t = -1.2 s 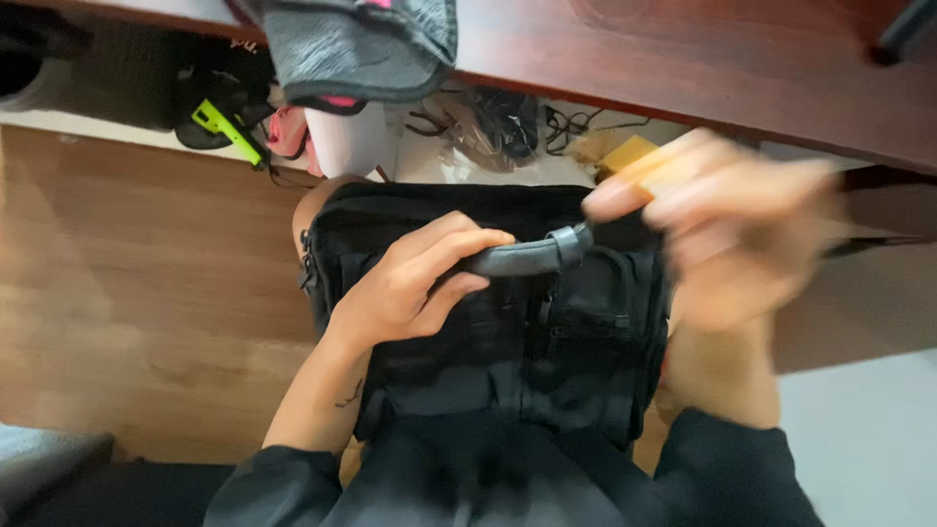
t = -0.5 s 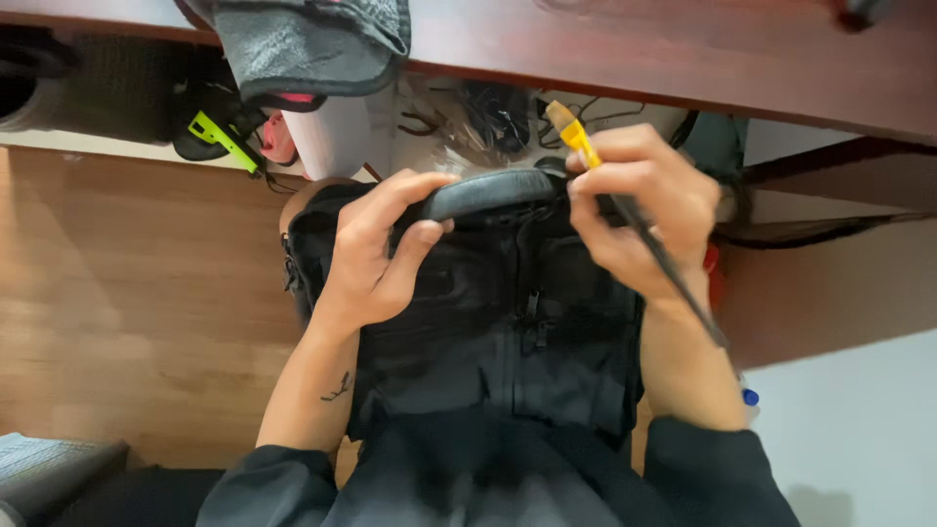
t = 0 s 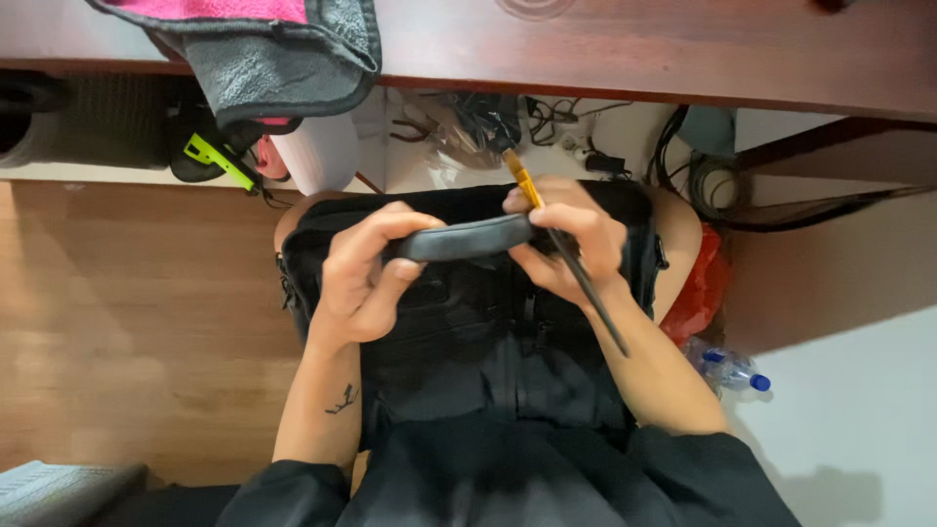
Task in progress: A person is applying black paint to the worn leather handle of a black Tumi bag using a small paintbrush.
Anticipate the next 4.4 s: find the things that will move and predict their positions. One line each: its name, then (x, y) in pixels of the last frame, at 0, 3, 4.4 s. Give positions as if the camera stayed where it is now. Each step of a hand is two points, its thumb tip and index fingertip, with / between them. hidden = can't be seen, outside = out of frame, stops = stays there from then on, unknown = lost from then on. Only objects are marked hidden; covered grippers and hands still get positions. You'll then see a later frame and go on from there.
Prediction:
black bag with leather handle: (471, 305) (445, 300) (427, 296)
small black and yellow paintbrush: (565, 252) outside (618, 183)
left hand: (409, 261)/(439, 223) (409, 135)/(551, 202) (422, 113)/(525, 198)
right hand: (493, 229)/(527, 224) (791, 36)/(756, 22) (569, 185)/(591, 186)

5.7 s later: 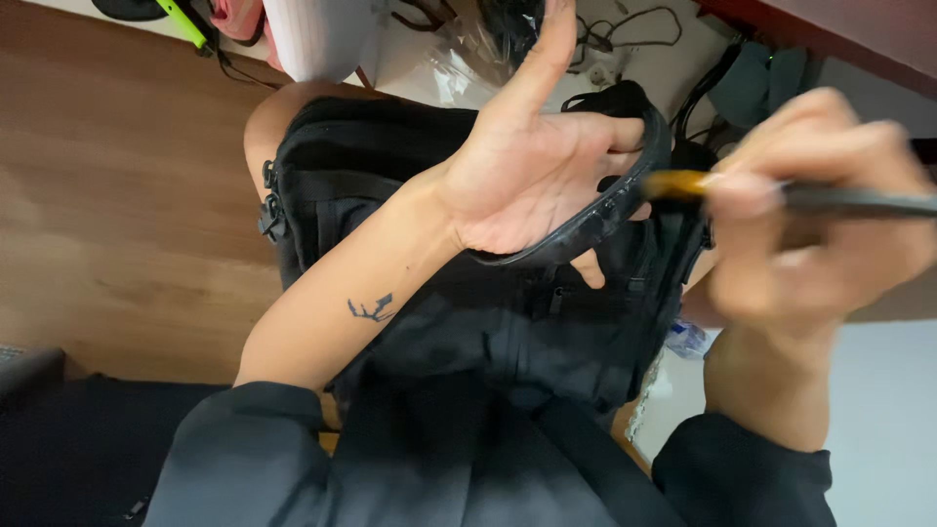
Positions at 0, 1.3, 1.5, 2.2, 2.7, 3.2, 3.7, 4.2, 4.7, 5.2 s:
black bag with leather handle: (483, 271) (498, 262) (523, 270) (575, 229) (579, 219) (574, 215) (568, 218) (544, 221) (541, 223) (495, 255)
small black and yellow paintbrush: (805, 196) (812, 280) (751, 307) (776, 348) (804, 363) (828, 284) (821, 256) (770, 339) (745, 367) (778, 272)
left hand: (551, 2)/(625, 176) outside/(692, 143) outside/(699, 140) (525, 110)/(664, 221) (542, 124)/(668, 222) (547, 139)/(670, 229) (544, 144)/(664, 233) (542, 139)/(668, 225) (551, 128)/(679, 233) (585, 62)/(720, 190)
right hand: (721, 176)/(738, 182) (701, 252)/(693, 247) (655, 264)/(654, 255) (689, 315)/(658, 315) (712, 337)/(697, 319) (762, 271)/(742, 277) (746, 261)/(746, 252) (678, 321)/(668, 312) (649, 324)/(643, 317) (701, 240)/(698, 257)

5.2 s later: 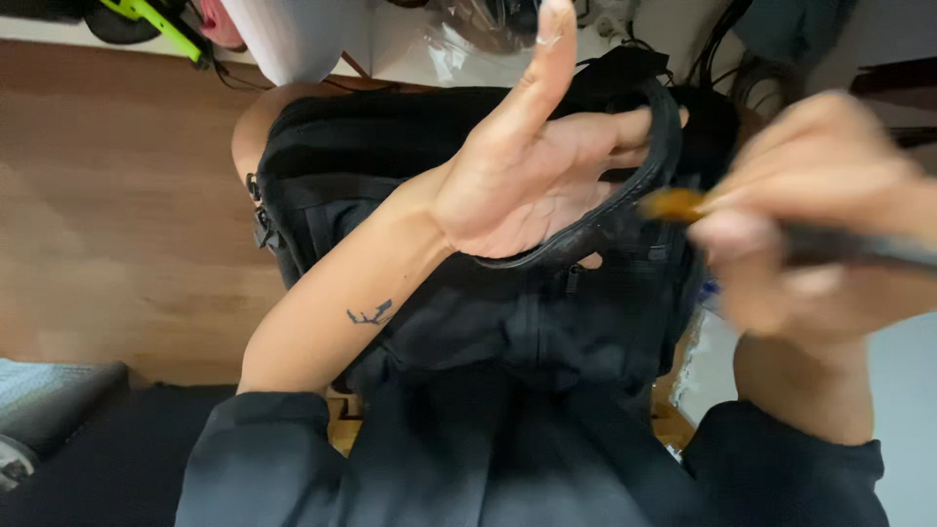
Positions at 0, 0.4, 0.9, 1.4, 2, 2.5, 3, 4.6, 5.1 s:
black bag with leather handle: (480, 252) (455, 255) (467, 261) (458, 253) (458, 250) (476, 251) (491, 258) (466, 269) (496, 302)
small black and yellow paintbrush: (805, 239) (722, 268) (739, 274) (671, 324) (660, 340) (798, 249) (784, 217) (789, 266) (810, 348)
left hand: (545, 24)/(731, 149) (538, 15)/(596, 154) (536, 8)/(603, 157) outside/(654, 96) outside/(634, 54) (536, 44)/(608, 51) (455, 221)/(490, 86) (526, 281)/(556, 271) (576, 319)/(603, 303)
right hand: (710, 210)/(711, 228) (603, 248)/(638, 254) (612, 240)/(633, 237) (568, 263)/(583, 245) (559, 281)/(580, 254) (766, 242)/(783, 225) (753, 198)/(751, 171) (751, 293)/(760, 264) (845, 357)/(835, 316)

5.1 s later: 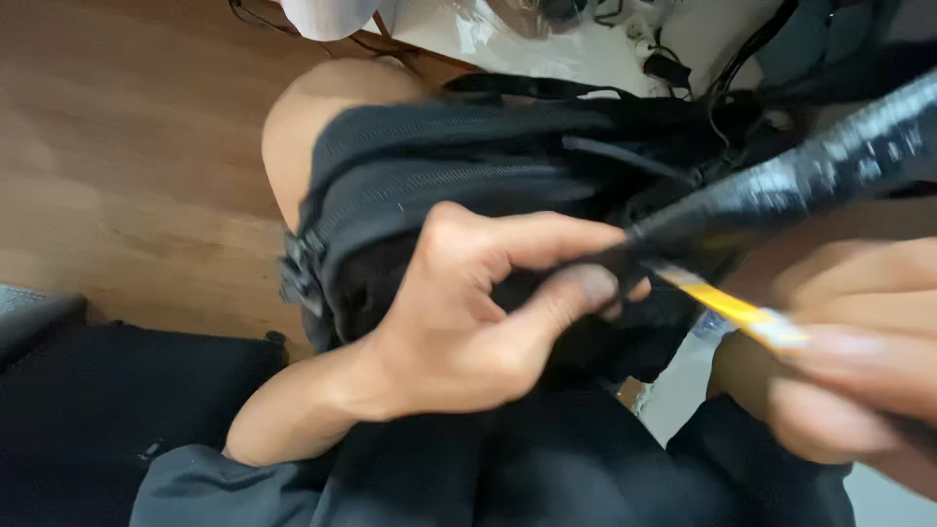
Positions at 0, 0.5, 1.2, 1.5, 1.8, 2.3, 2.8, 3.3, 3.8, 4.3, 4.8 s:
black bag with leather handle: (527, 249) (572, 316) (535, 222) (532, 215) (533, 212) (531, 228) (523, 224) (530, 226) (522, 222) (528, 232) (528, 240)
small black and yellow paintbrush: (813, 354) (846, 473) (833, 300) (872, 280) (861, 286) (916, 239) (839, 237) (921, 204) (828, 235) (915, 229) (838, 273)
left hand: (612, 276)/(644, 262) (642, 334)/(693, 291) (595, 204)/(635, 220) (592, 195)/(634, 225) (594, 193)/(636, 231) (588, 196)/(632, 235) (591, 200)/(632, 241) (593, 202)/(630, 243) (593, 195)/(630, 234) (589, 193)/(628, 228) (602, 195)/(638, 232)
right hand: (850, 364)/(839, 326) (812, 504)/(846, 458) (798, 324)/(795, 268) (859, 330)/(835, 293) (837, 314)/(829, 299) (904, 305)/(865, 287) (814, 224)/(808, 233) (909, 241)/(857, 229) (869, 239)/(794, 239) (852, 241)/(817, 241) (788, 259)/(792, 244)

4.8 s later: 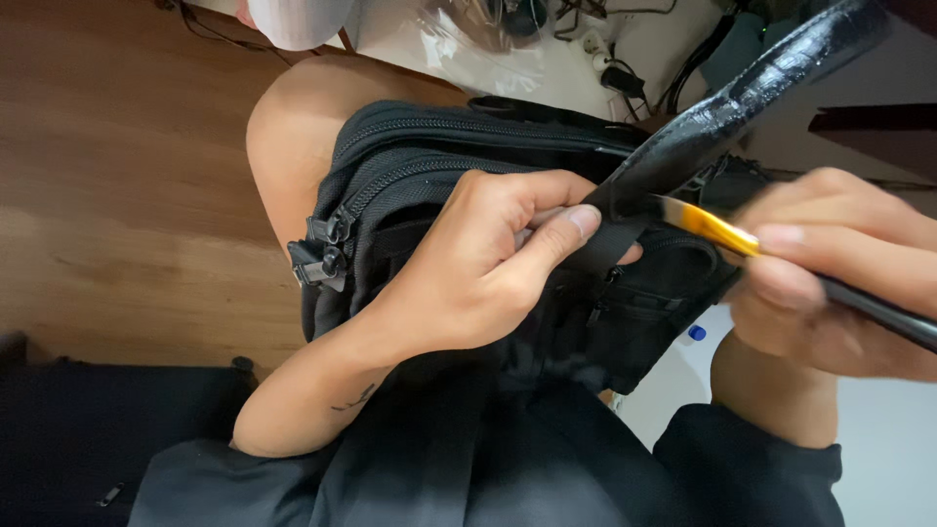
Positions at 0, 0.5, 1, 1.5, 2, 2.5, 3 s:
black bag with leather handle: (527, 256) (533, 263) (551, 269) (585, 265) (604, 263) (604, 260) (603, 250)
small black and yellow paintbrush: (805, 275) (773, 302) (832, 303) (880, 249) (871, 298) (888, 311) outside
left hand: (596, 212)/(629, 245) (605, 214)/(634, 246) (605, 219)/(634, 245) (610, 224)/(633, 234) (609, 225)/(634, 237) (607, 226)/(632, 240) (595, 236)/(629, 221)
right hand: (762, 264)/(764, 251) (707, 276)/(735, 256) (784, 274)/(785, 252) (799, 244)/(798, 221) (803, 287)/(782, 254) (865, 315)/(875, 269) outside/(894, 265)

